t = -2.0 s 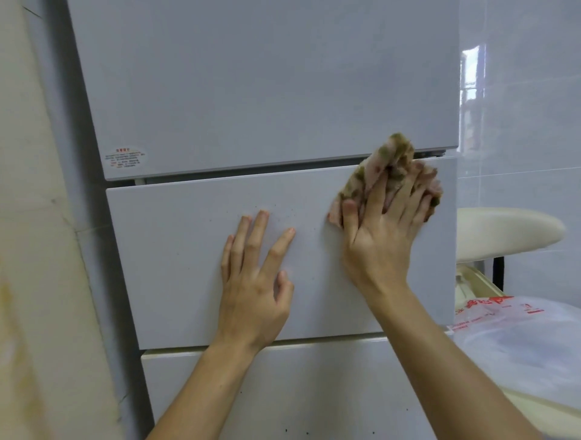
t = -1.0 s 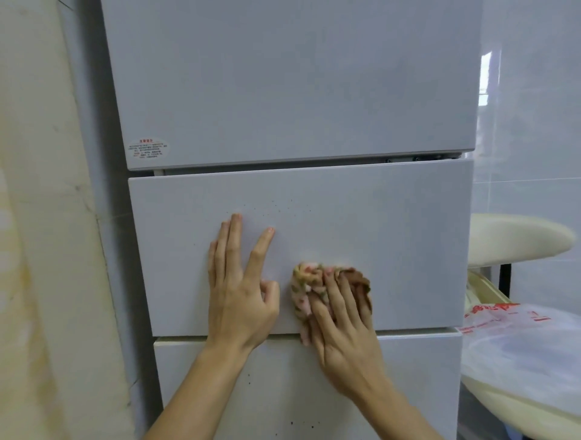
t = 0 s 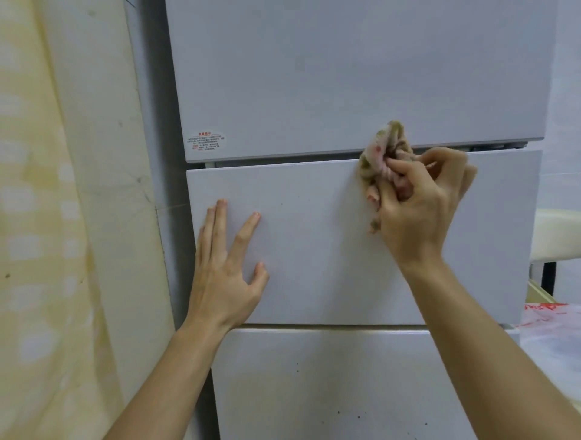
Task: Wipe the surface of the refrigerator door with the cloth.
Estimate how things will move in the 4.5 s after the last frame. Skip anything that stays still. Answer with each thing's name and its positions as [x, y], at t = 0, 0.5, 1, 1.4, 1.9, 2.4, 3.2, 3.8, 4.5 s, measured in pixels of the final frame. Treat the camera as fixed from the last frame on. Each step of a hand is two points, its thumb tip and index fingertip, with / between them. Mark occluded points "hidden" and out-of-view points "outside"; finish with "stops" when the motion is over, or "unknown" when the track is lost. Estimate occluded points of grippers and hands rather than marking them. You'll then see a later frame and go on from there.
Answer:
pink floral cloth: [389, 165] [291, 301] [273, 278] [292, 196] [251, 297] [211, 303] [238, 322] [285, 315] [400, 312]
left hand: [260, 261]/[254, 210] [257, 265]/[244, 214] [231, 267]/[228, 217] [221, 268]/[205, 213] [199, 261]/[194, 215] [175, 255]/[167, 214] [161, 267]/[154, 216] [223, 267]/[200, 229] [299, 284]/[286, 230]
right hand: [385, 172]/[387, 168] [303, 303]/[295, 298] [286, 284]/[276, 274] [300, 205]/[295, 193] [274, 302]/[251, 288] [226, 309]/[210, 297] [249, 325]/[237, 323] [291, 342]/[273, 317] [410, 321]/[406, 317]

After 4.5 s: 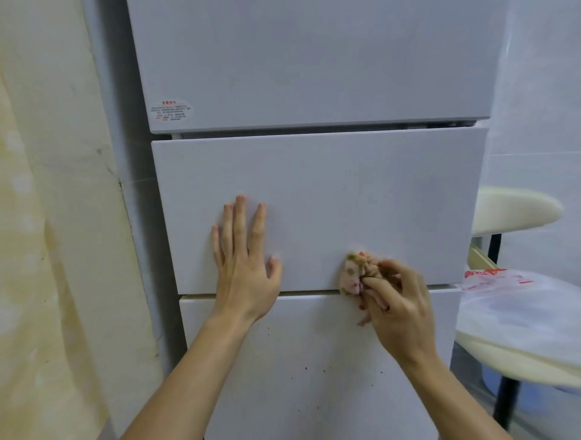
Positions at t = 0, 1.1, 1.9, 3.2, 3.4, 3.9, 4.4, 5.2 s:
pink floral cloth: [363, 278] [396, 263] [297, 312] [293, 378] [295, 368] [296, 382] [298, 393] [291, 373]
left hand: [271, 255]/[257, 203] [307, 264]/[295, 207] [275, 283]/[293, 274] [254, 331]/[264, 355] [257, 334]/[274, 392] [268, 337]/[299, 351] [275, 345]/[274, 332] [260, 316]/[299, 332]
right hand: [372, 285]/[368, 282] [397, 274]/[398, 258] [302, 321]/[338, 273] [301, 328]/[295, 315] [298, 344]/[299, 298] [303, 318]/[295, 311] [312, 317]/[304, 312] [297, 315]/[281, 327]

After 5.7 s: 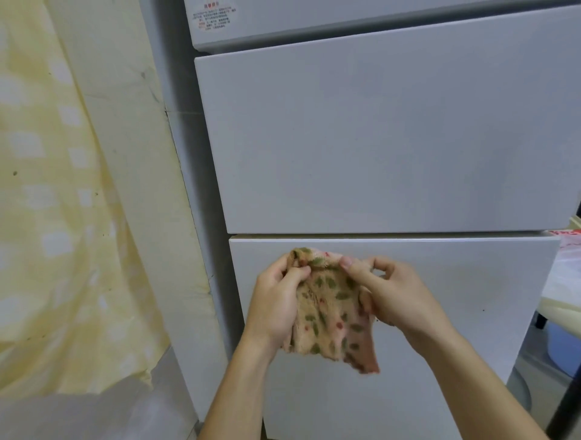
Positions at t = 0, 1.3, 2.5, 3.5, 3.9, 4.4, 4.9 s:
pink floral cloth: [330, 308] [252, 175] [438, 52] [547, 179] outside [557, 198] [554, 144]
left hand: [305, 267]/[325, 266] [181, 161]/[167, 123] [303, 187]/[284, 140] [368, 186]/[354, 138] stops
right hand: [341, 259]/[355, 284] [230, 196]/[215, 160] [391, 68]/[409, 18] [505, 186]/[520, 153] [579, 53]/outside [536, 206]/[577, 171] [502, 161]/[523, 122]

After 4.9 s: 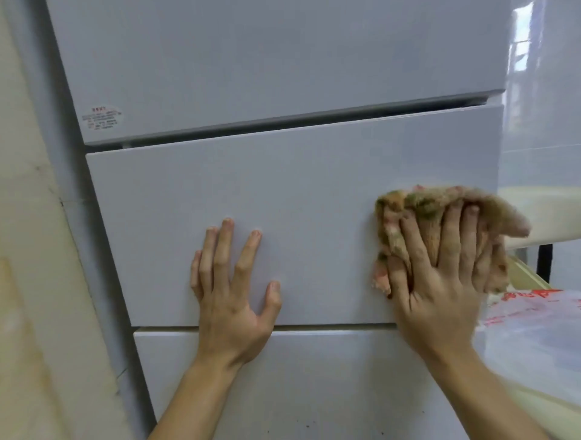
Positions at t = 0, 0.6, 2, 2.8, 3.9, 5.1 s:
pink floral cloth: [445, 236] [300, 277] [222, 325] [170, 337] [180, 430] [152, 428]
left hand: [271, 279]/[252, 230] [149, 304]/[134, 264] [131, 344]/[122, 309] [114, 366]/[85, 318] [112, 382]/[80, 344] [102, 393]/[90, 353]
right hand: [401, 251]/[414, 212] [268, 282]/[293, 249] [196, 342]/[200, 303] [158, 350]/[141, 326] [189, 433]/[166, 419] [171, 423]/[155, 417]

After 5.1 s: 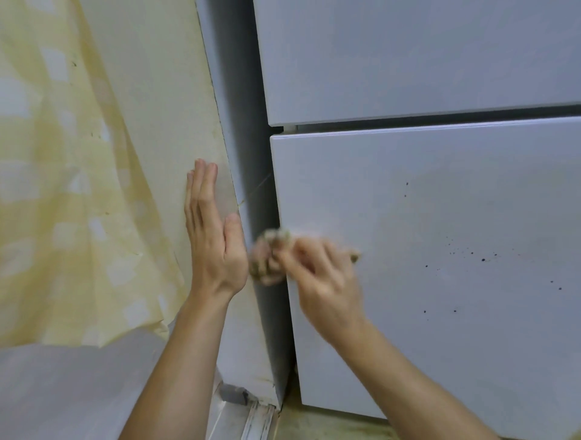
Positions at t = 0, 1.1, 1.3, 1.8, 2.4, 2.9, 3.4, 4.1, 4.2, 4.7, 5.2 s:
pink floral cloth: [286, 257] [351, 240] [390, 127] [375, 277] [377, 336] [424, 192] [533, 117] [511, 156] [497, 166] [531, 187] [520, 268]
left hand: [228, 217]/[210, 169] [278, 217]/[265, 177] [285, 219]/[267, 180] [308, 228]/[295, 185] [319, 231]/[304, 190] [334, 236]/[324, 190] [376, 231]/[368, 180] [388, 232]/[391, 172] [390, 230]/[394, 171] [402, 235]/[403, 178] [412, 237]/[407, 179]
right hand: [307, 254]/[288, 247] [375, 229]/[350, 221] [436, 122]/[415, 107] [401, 266]/[375, 264] [390, 328]/[375, 333] [461, 196]/[443, 187] outside/[564, 104] [573, 139]/[534, 136] [551, 166]/[520, 158] outside/[556, 171] [554, 257]/[533, 247]

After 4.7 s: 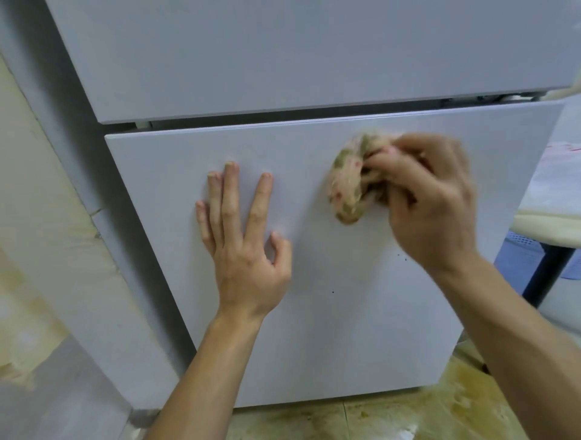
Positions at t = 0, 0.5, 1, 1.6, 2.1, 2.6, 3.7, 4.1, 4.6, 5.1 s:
pink floral cloth: [363, 176] [369, 247] [382, 245] [411, 230] [461, 150] [461, 186] [483, 222] [513, 149] [454, 224] [428, 300]
left hand: [270, 230]/[258, 175] [279, 231]/[262, 175] [307, 214]/[297, 162] [338, 206]/[312, 159] [353, 206]/[337, 154] [366, 205]/[347, 148] [365, 205]/[346, 148] [350, 210]/[347, 152] [330, 212]/[330, 162] [290, 253]/[286, 211]
right hand: [400, 162]/[378, 162] [392, 234]/[375, 229] [399, 236]/[386, 230] [431, 220]/[411, 215] [498, 148]/[472, 136] [491, 183]/[467, 175] [491, 243]/[499, 212] [524, 181]/[533, 145] [472, 228]/[479, 207] [433, 305]/[442, 296]

